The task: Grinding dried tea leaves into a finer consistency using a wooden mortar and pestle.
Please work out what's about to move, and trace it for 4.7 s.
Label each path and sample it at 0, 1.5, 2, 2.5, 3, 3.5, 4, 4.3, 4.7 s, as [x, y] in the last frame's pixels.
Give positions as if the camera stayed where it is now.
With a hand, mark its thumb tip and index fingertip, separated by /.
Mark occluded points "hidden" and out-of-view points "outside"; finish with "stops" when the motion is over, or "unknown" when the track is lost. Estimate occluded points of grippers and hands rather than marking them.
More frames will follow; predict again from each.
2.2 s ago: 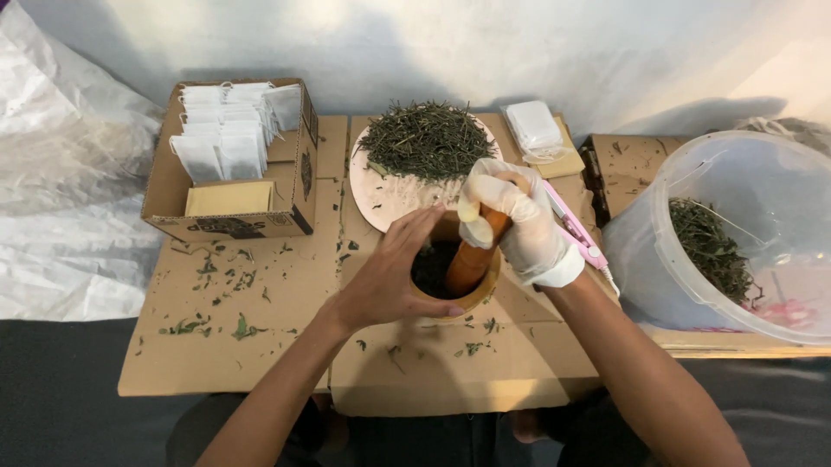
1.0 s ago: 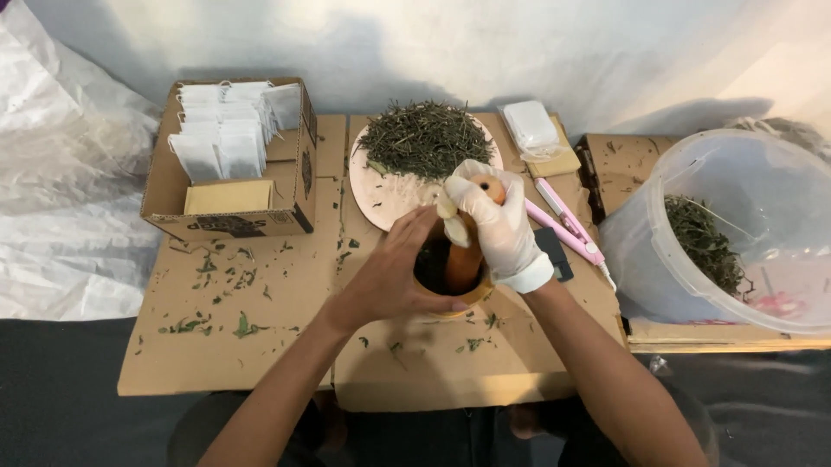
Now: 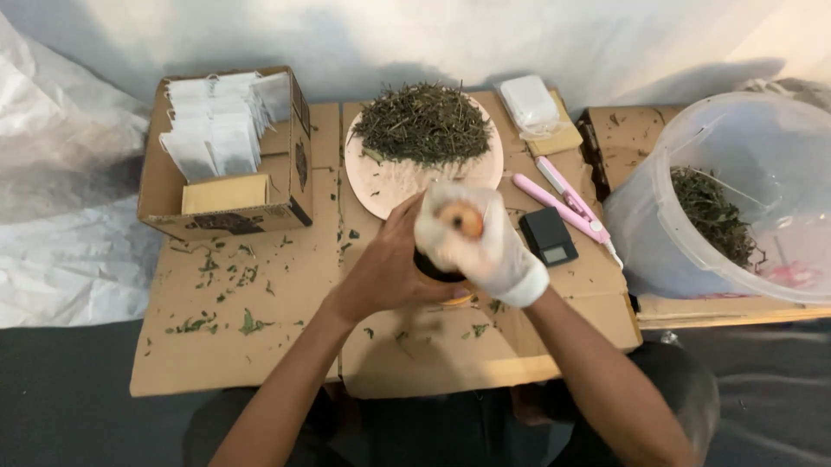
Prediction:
wooden pestle: [453, 236] [456, 226] [461, 220] [466, 205] [456, 225] [458, 225] [467, 225] [471, 215] [457, 208]
right hand: [413, 230]/[430, 247] [433, 176]/[441, 212] [448, 155]/[440, 184] [458, 144]/[452, 170] [442, 171]/[437, 199] [435, 176]/[437, 200] [447, 167]/[443, 207] [445, 154]/[445, 182] [434, 161]/[436, 181]

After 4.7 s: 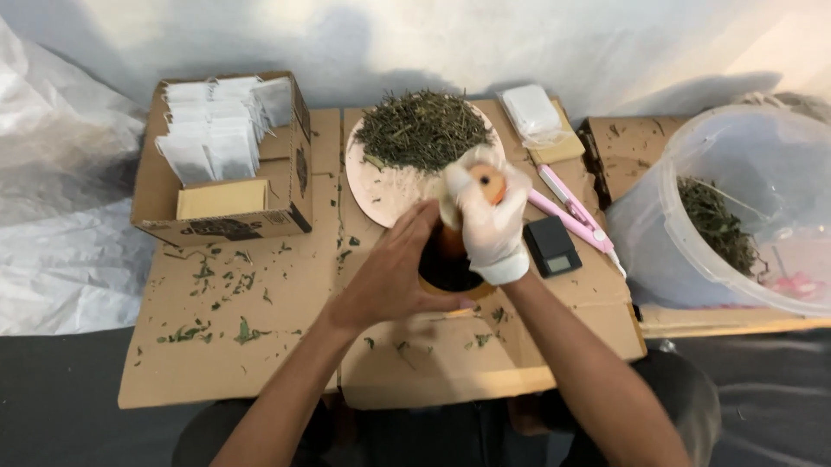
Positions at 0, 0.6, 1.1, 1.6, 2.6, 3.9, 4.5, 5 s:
wooden pestle: [465, 218] [478, 226] [506, 239] [483, 227] [471, 238] [479, 209] [450, 221] [498, 227]
left hand: [478, 316]/[446, 203] [474, 312]/[443, 201] [491, 303]/[441, 204] [460, 311]/[455, 204] [467, 312]/[425, 206] [467, 311]/[423, 208] [461, 311]/[419, 213] [467, 310]/[423, 206]
right hand: [442, 170]/[443, 190] [457, 169]/[457, 195] [488, 187]/[485, 205] [473, 170]/[463, 202] [444, 196]/[467, 222] [483, 133]/[471, 160] [421, 166]/[418, 189] [481, 160]/[472, 191]

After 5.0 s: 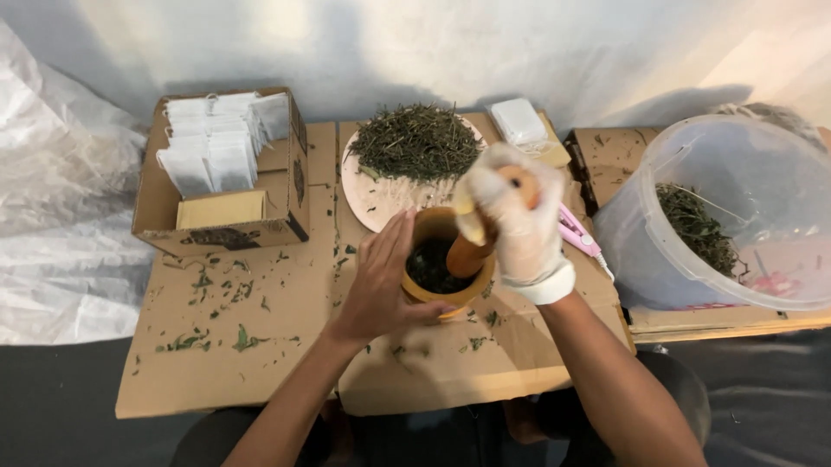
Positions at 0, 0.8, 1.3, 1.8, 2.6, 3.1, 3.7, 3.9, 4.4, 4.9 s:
wooden pestle: [486, 230] [461, 237] [473, 241] [470, 242] [453, 231] [462, 230] [465, 230] [462, 242] stops
right hand: [468, 168]/[461, 197] [453, 177]/[445, 209] [473, 182]/[459, 210] [451, 198]/[446, 222] [420, 196]/[425, 214] [429, 189]/[433, 210] [421, 187]/[425, 210] [432, 203]/[436, 224] [451, 191]/[447, 224] [477, 168]/[457, 199]

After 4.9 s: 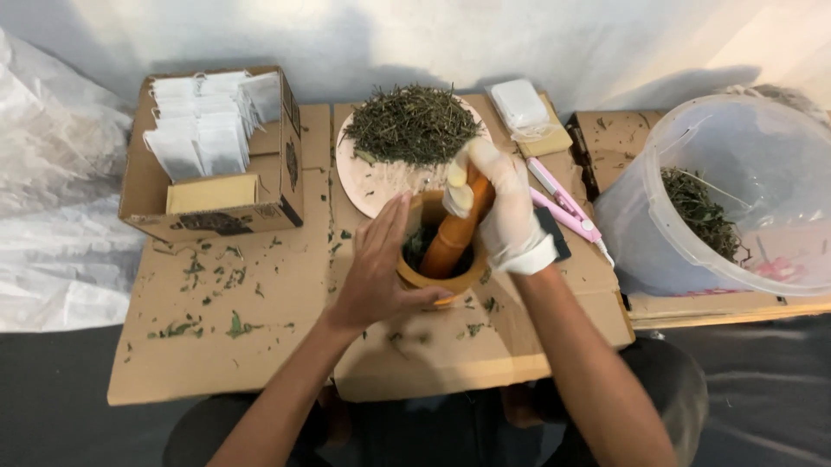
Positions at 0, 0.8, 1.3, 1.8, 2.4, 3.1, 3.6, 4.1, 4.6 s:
wooden pestle: [460, 221] [463, 218] [464, 214] [454, 214] [451, 217] [471, 224] [460, 216] [468, 238] [441, 208]
right hand: [475, 146]/[454, 179] [479, 164]/[450, 202] [470, 159]/[451, 193] [432, 167]/[432, 201] [418, 169]/[418, 182] [464, 161]/[456, 181] [452, 145]/[444, 179] [474, 195]/[460, 216] [412, 179]/[416, 191]

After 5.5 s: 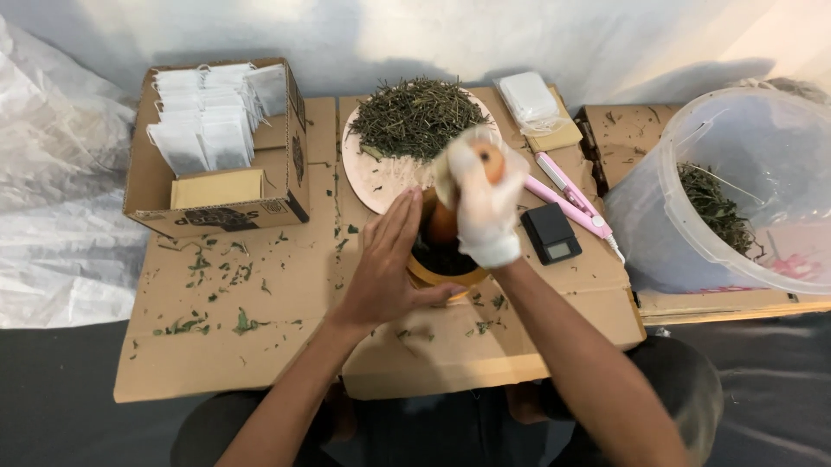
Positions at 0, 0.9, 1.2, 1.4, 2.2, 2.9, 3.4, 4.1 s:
wooden pestle: [461, 201] [485, 223] [453, 203] [468, 217] [485, 211] [463, 195] [465, 194] [466, 207]
right hand: [448, 144]/[441, 177] [478, 168]/[466, 200] [461, 127]/[443, 157] [461, 155]/[452, 200] [467, 163]/[464, 185] [490, 112]/[463, 143] [453, 127]/[445, 159] [481, 143]/[456, 171]

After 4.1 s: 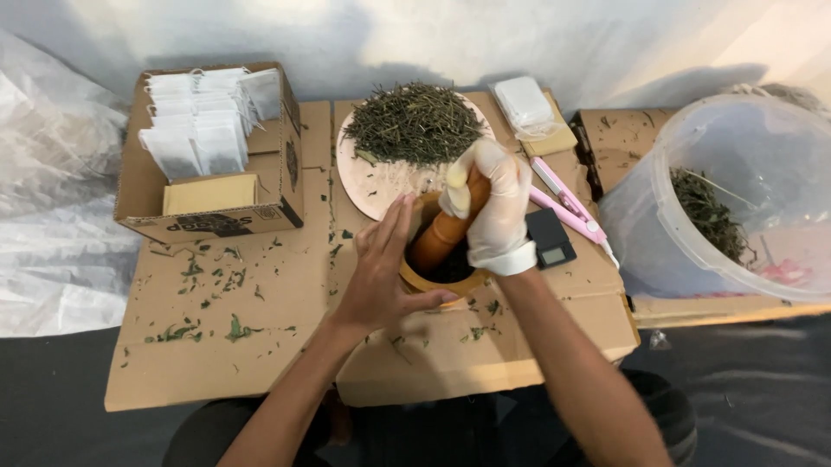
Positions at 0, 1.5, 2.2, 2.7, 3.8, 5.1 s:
wooden pestle: [457, 215] [464, 221] [435, 223] [450, 213] [475, 225] [454, 213]
right hand: [472, 151]/[447, 178] [495, 145]/[477, 186] [375, 209]/[391, 226] [434, 158]/[431, 186] [478, 176]/[464, 209] [467, 140]/[451, 175]

